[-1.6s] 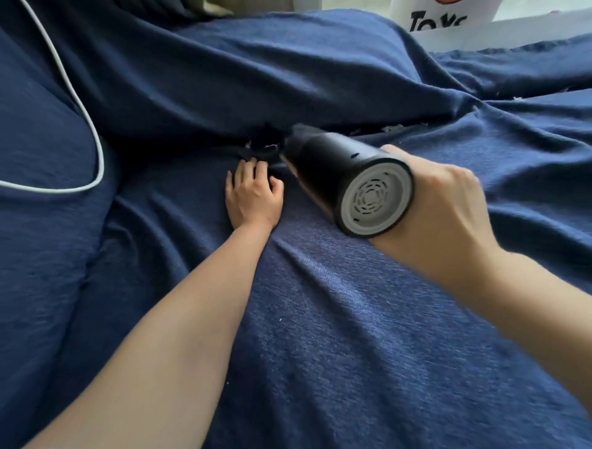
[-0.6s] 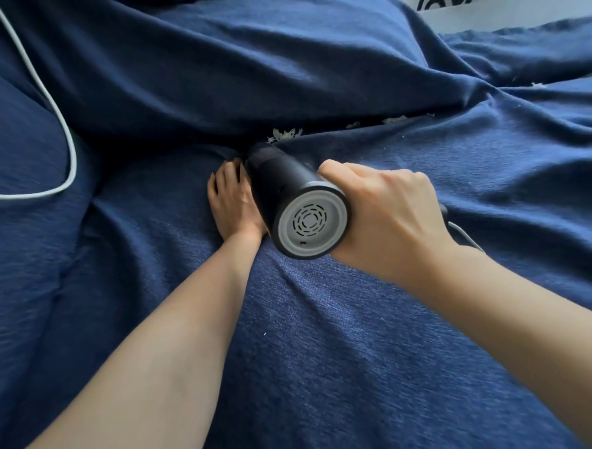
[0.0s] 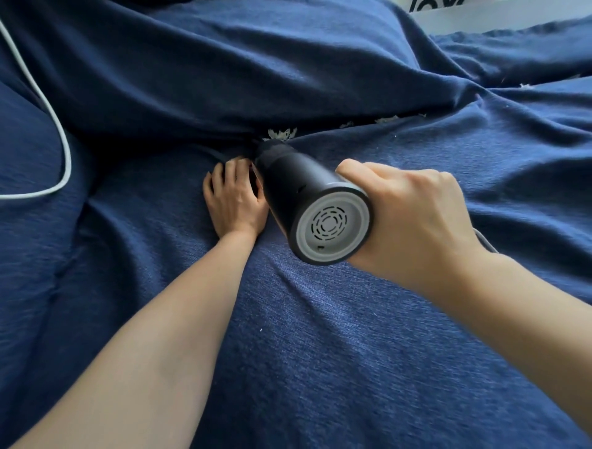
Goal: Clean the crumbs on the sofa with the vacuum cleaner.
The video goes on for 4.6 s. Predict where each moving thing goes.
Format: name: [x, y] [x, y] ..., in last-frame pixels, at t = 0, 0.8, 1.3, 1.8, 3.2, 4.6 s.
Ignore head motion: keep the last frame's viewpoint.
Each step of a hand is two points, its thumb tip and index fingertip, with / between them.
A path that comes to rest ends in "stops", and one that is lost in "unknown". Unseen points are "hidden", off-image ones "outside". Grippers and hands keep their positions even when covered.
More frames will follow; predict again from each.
black handheld vacuum cleaner: [310, 199] [362, 174] [446, 187] [469, 203] outside outside
left hand: [255, 180]/[243, 164] [257, 177]/[249, 162] [256, 178]/[249, 163] [338, 169]/[318, 148] [336, 175]/[318, 150] [357, 165]/[377, 122]
right hand: [328, 220]/[349, 198] [374, 204]/[394, 176] [460, 224]/[484, 200] [477, 238]/[503, 221] [589, 212]/outside outside

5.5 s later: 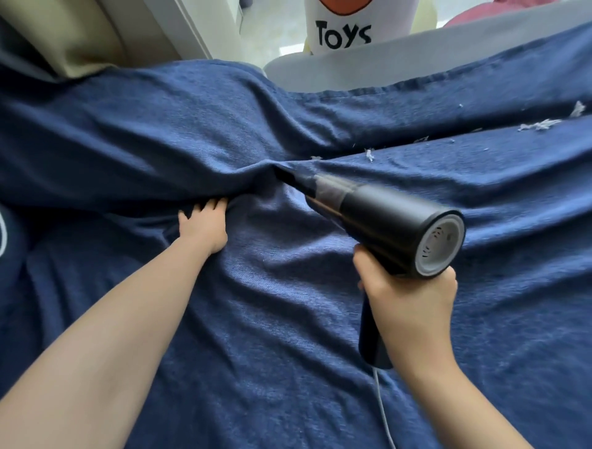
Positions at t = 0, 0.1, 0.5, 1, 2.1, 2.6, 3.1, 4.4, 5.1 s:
black handheld vacuum cleaner: [387, 222] [423, 209] [452, 165] [426, 154] hidden [485, 155] [524, 149] hidden hidden
left hand: [217, 229]/[222, 200] [229, 217]/[227, 205] [328, 188]/[318, 160] [325, 191]/[317, 177] stops
right hand: [361, 250]/[373, 262] [388, 233]/[396, 246] [433, 184]/[435, 204] [406, 171]/[419, 186] unknown

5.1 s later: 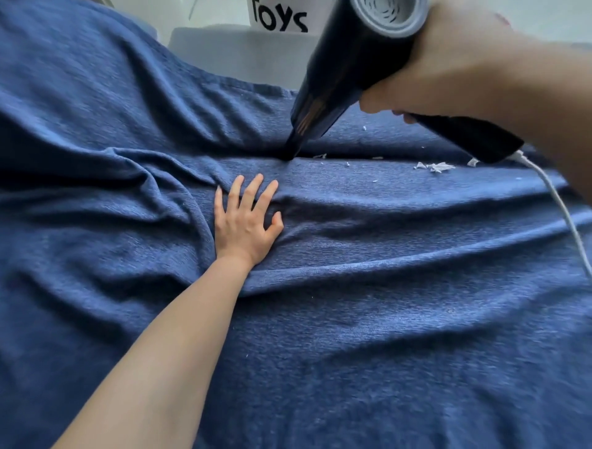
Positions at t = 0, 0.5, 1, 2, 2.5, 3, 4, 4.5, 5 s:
black handheld vacuum cleaner: hidden hidden hidden [479, 60] [526, 61] [580, 62] outside outside outside

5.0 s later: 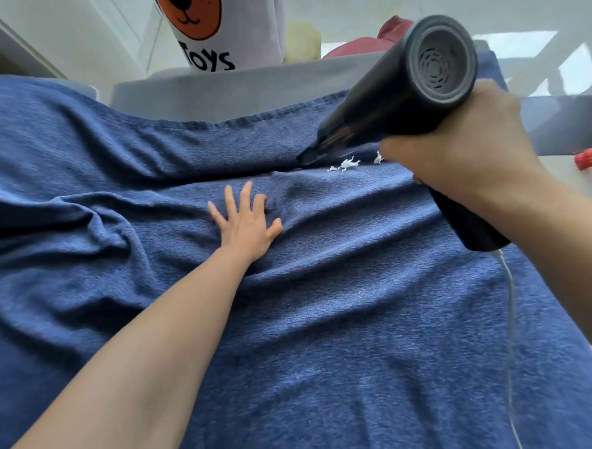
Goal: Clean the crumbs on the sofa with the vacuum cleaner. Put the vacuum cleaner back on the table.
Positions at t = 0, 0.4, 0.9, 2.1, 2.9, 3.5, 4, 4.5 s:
black handheld vacuum cleaner: [400, 93] [358, 113] [391, 82] [475, 124] [541, 127] outside outside hidden
left hand: [277, 217]/[263, 196] [307, 224]/[297, 197] [307, 226]/[297, 196] [311, 227]/[298, 195] [307, 226]/[295, 194] [302, 228]/[295, 204] [351, 299]/[345, 235] unknown
right hand: [384, 133]/[407, 128] [349, 148]/[376, 135] [378, 118]/[404, 108] [446, 158]/[479, 156] [510, 154]/[545, 148] outside outside unknown

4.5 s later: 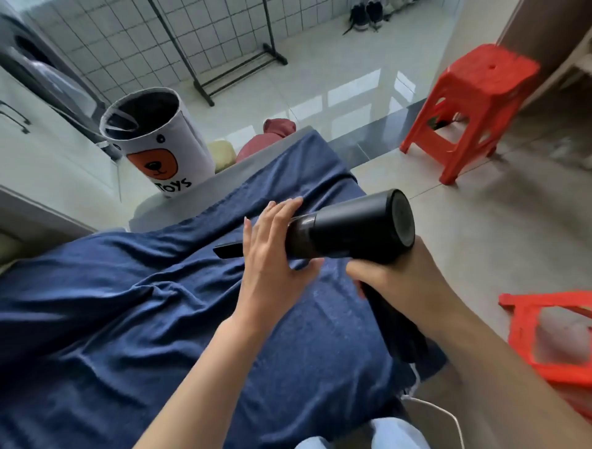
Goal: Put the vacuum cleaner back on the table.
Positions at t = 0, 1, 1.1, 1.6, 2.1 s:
black handheld vacuum cleaner: [347, 231] outside outside hidden outside
left hand: [321, 256]/[299, 200] outside outside unknown
right hand: [353, 268]/[354, 266] outside outside unknown

